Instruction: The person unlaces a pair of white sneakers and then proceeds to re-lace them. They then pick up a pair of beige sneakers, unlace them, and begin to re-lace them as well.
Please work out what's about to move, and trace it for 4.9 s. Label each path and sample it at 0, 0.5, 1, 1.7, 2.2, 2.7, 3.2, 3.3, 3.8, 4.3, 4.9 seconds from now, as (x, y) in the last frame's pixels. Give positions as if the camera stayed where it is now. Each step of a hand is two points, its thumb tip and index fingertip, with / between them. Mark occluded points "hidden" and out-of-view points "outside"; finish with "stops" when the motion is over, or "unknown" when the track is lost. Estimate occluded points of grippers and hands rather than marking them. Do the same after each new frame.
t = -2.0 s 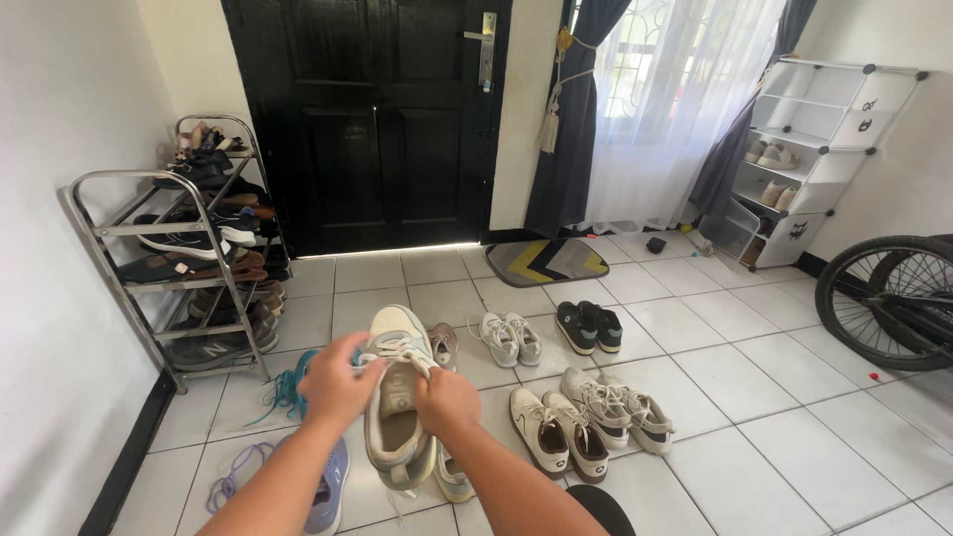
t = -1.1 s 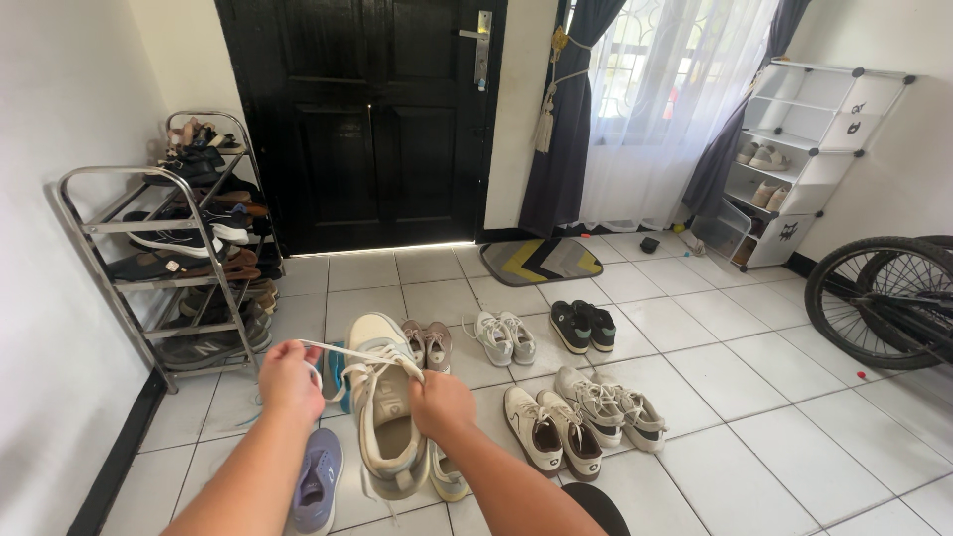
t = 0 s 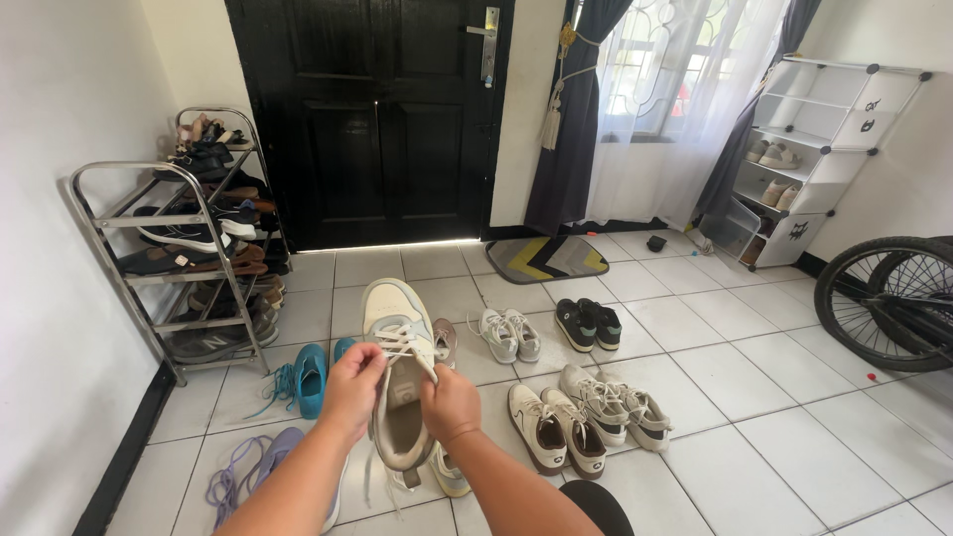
cream and grey sneaker: (401, 380) (448, 368) (402, 378) (373, 398) (377, 398) (383, 400) (378, 400) (373, 401) (383, 408) (368, 399) (378, 387)
white shoelace: (393, 344) (371, 382) (398, 341) (372, 361) (366, 357) (372, 355) (379, 348) (394, 340) (357, 365) (395, 349) (373, 348)
left hand: (381, 357)/(383, 354) (279, 372)/(276, 371) (375, 379)/(334, 356) (351, 381)/(341, 391) (348, 376)/(340, 386) (358, 377)/(352, 384) (346, 378)/(341, 387) (344, 378)/(337, 388) (357, 375)/(349, 384) (332, 380)/(329, 391) (354, 374)/(346, 381)
right hand: (426, 374)/(431, 383) (470, 371)/(467, 382) (429, 374)/(432, 387) (389, 387)/(401, 356) (384, 363)/(382, 360) (382, 356)/(381, 343) (412, 321)/(414, 321) (450, 304)/(454, 306) (367, 375)/(372, 371) (486, 306)/(486, 305) (389, 385)/(417, 371)

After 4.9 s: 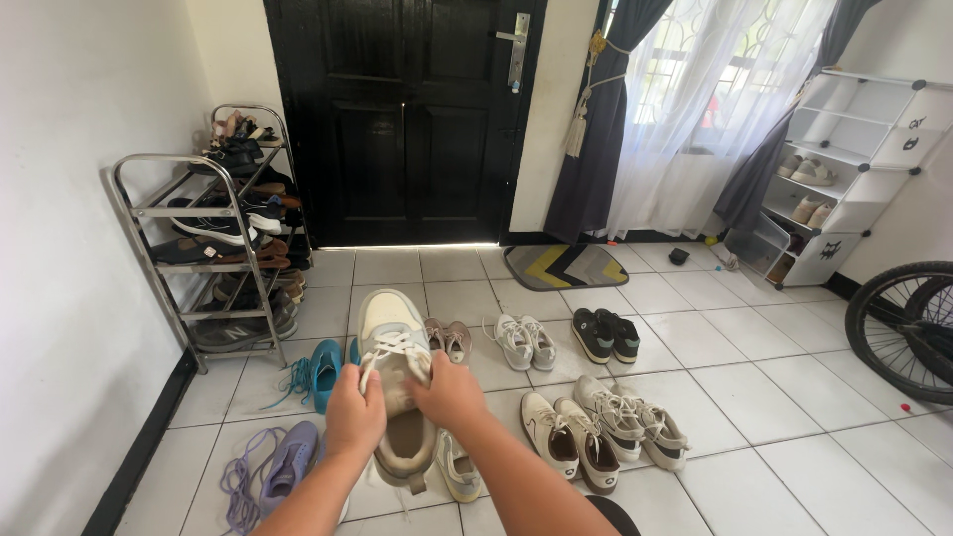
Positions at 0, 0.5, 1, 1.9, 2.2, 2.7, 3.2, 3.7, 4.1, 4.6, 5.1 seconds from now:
cream and grey sneaker: (396, 387) (396, 399) (412, 389) (411, 389) (431, 383) (418, 388) (412, 394) (410, 396) (442, 387) (422, 390) (415, 414)
white shoelace: (393, 347) (415, 353) (402, 344) (414, 342) (396, 347) (412, 344) (420, 344) (407, 354) (391, 361) (423, 345) (396, 366)
left hand: (374, 372)/(365, 378) (410, 358)/(410, 345) (367, 341)/(366, 338) (407, 353)/(404, 351) (310, 355)/(307, 354) (379, 338)/(370, 342) (419, 372)/(416, 356) (373, 360)/(377, 359) (280, 343)/(285, 344) (412, 376)/(388, 370) (387, 379)/(380, 390)
right hand: (408, 385)/(436, 373) (419, 366)/(429, 376) (439, 360)/(444, 368) (439, 363)/(447, 371) (460, 357)/(463, 363) (444, 365)/(451, 373) (431, 370)/(440, 377) (438, 373)/(444, 381) (466, 369)/(469, 373) (447, 373)/(450, 380) (402, 386)/(405, 359)

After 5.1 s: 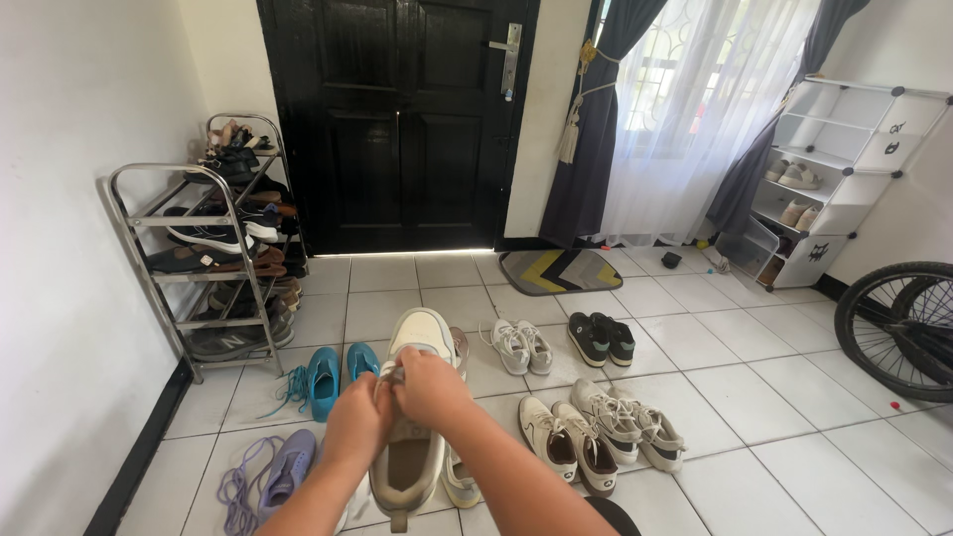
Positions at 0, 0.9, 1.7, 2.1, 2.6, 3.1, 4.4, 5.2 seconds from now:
cream and grey sneaker: (411, 417) (404, 419) (403, 405) (401, 408) (377, 407) (396, 404) (405, 395) (410, 398)
white shoelace: (392, 369) (381, 370) (404, 361) (385, 362) (403, 366) (394, 359) (385, 351) (419, 351)
left hand: (383, 383)/(376, 393) (375, 385)/(370, 395) (373, 378)/(367, 388) (375, 378)/(367, 389) (345, 385)/(338, 396) (373, 386)/(362, 396) (343, 355)/(343, 356) (411, 359)/(406, 358)
right hand: (398, 389)/(401, 363) (393, 385)/(398, 376) (468, 337)/(475, 329) (400, 363)/(407, 362) (536, 337)/(536, 342) (414, 385)/(433, 382) (439, 368)/(449, 371) (430, 375)/(441, 378)

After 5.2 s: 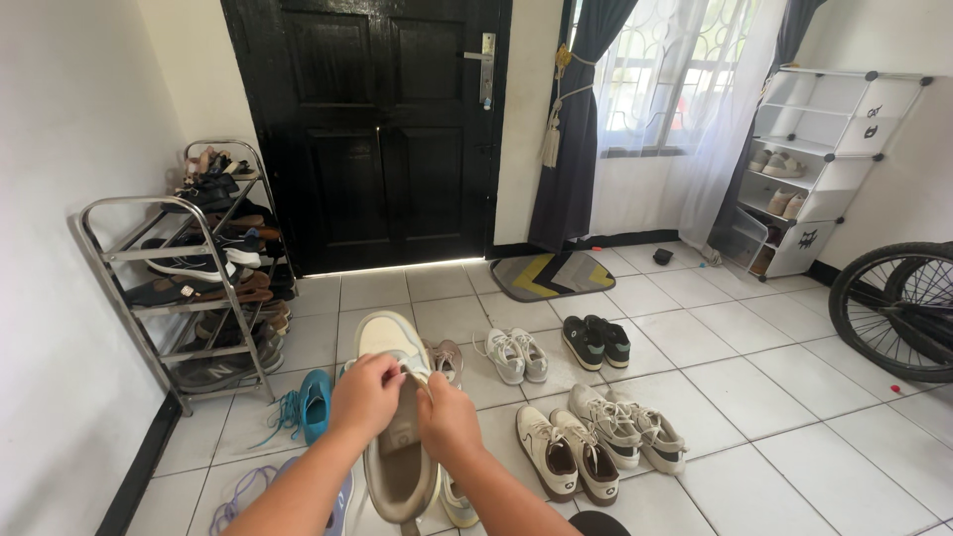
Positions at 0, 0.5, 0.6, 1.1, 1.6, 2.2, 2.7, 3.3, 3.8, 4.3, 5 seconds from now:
cream and grey sneaker: (399, 417) (401, 408) (402, 406) (404, 416) (411, 405) (409, 422) (407, 424) (416, 412) (397, 431) (398, 436) (403, 428)
white shoelace: (407, 368) (366, 369) (359, 368) (416, 368) (375, 375) (378, 387) (397, 376) (406, 371) (392, 378) stops
left hand: (399, 377)/(394, 376) (303, 370)/(302, 370) (285, 376)/(282, 374) (414, 384)/(409, 362) (327, 390)/(325, 388) (314, 395)/(283, 387) (387, 389)/(386, 390) (374, 404)/(351, 383) (372, 398)/(364, 409) (364, 407)/(361, 418) (380, 399)/(370, 411)
right hand: (419, 392)/(430, 393) (429, 382)/(441, 388) (431, 381)/(441, 388) (425, 388)/(434, 392) (445, 385)/(451, 391) (433, 398)/(442, 401) (438, 392)/(444, 397) (449, 389)/(453, 391) (414, 397)/(432, 387) (404, 383)/(408, 386) (401, 391)/(405, 387)

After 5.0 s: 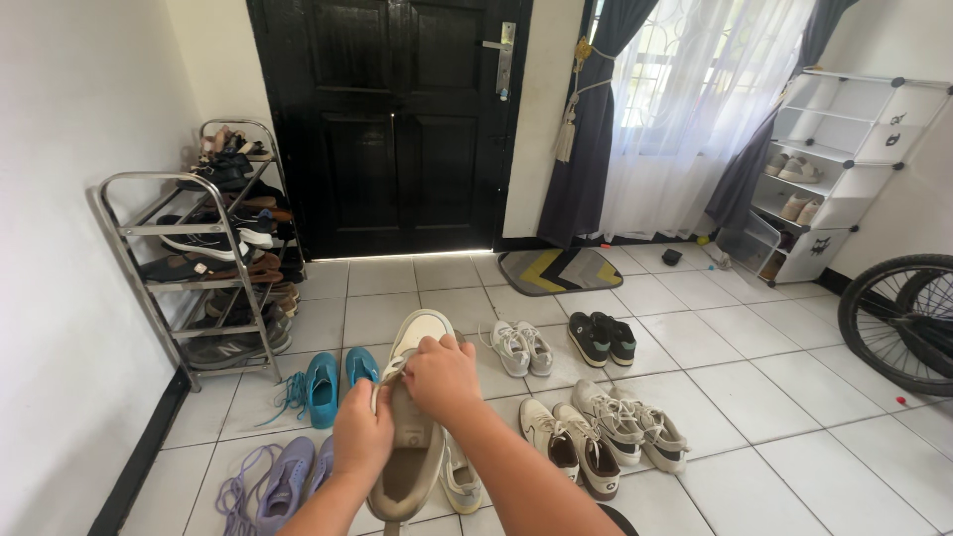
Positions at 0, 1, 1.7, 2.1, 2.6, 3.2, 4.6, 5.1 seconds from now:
cream and grey sneaker: (408, 417) (405, 410) (385, 405) (395, 394) (394, 411) (402, 385) (448, 403) (421, 418)
white shoelace: (393, 371) (387, 363) (436, 379) (387, 346) (411, 360) (381, 366) (424, 372) (402, 374)
left hand: (386, 387)/(375, 399) (378, 385)/(371, 394) (351, 383)/(345, 392) (369, 380)/(361, 389) (410, 387)/(393, 352) (441, 408)/(438, 404) (393, 376)/(365, 349) (404, 387)/(399, 393)
right hand: (408, 380)/(412, 377) (399, 380)/(405, 375) (531, 369)/(532, 373) (410, 407)/(437, 394) (423, 399)/(430, 399) (437, 396)/(447, 390) (474, 401)/(483, 386) (452, 414)/(458, 398)

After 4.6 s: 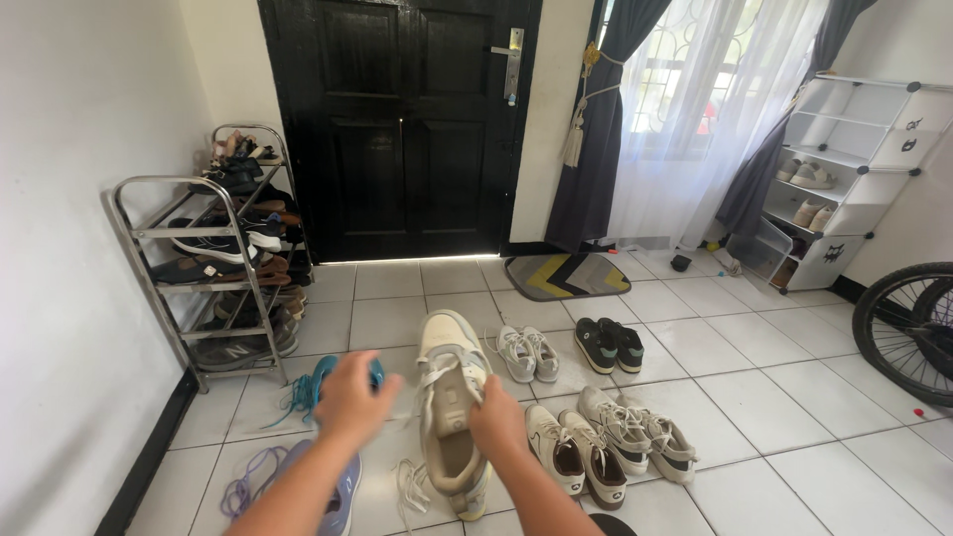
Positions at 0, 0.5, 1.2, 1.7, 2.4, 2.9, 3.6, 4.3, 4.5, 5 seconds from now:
cream and grey sneaker: (453, 405) (425, 420) (469, 447) (450, 401) (439, 394) (466, 392) (502, 359) (546, 375) (549, 371) (539, 404)
white shoelace: (429, 374) (407, 376) (446, 412) (412, 380) (472, 413) (384, 414) (400, 405) (400, 413) (395, 419) (404, 456)
left hand: (398, 378)/(371, 351) (409, 389)/(404, 395) (421, 344)/(424, 366) (428, 377)/(407, 365) (463, 417)/(460, 416) (354, 334)/(364, 354) (382, 350)/(391, 366) (399, 362)/(396, 372) (396, 364)/(388, 360) (406, 386)/(396, 366)
right hand: (479, 403)/(488, 389) (456, 416)/(463, 400) (485, 415)/(491, 409) (473, 409)/(483, 392) (453, 409)/(468, 400) (497, 386)/(497, 379) (527, 351)/(527, 345) (579, 375)/(577, 367) (577, 370)/(574, 361) (564, 408)/(569, 387)

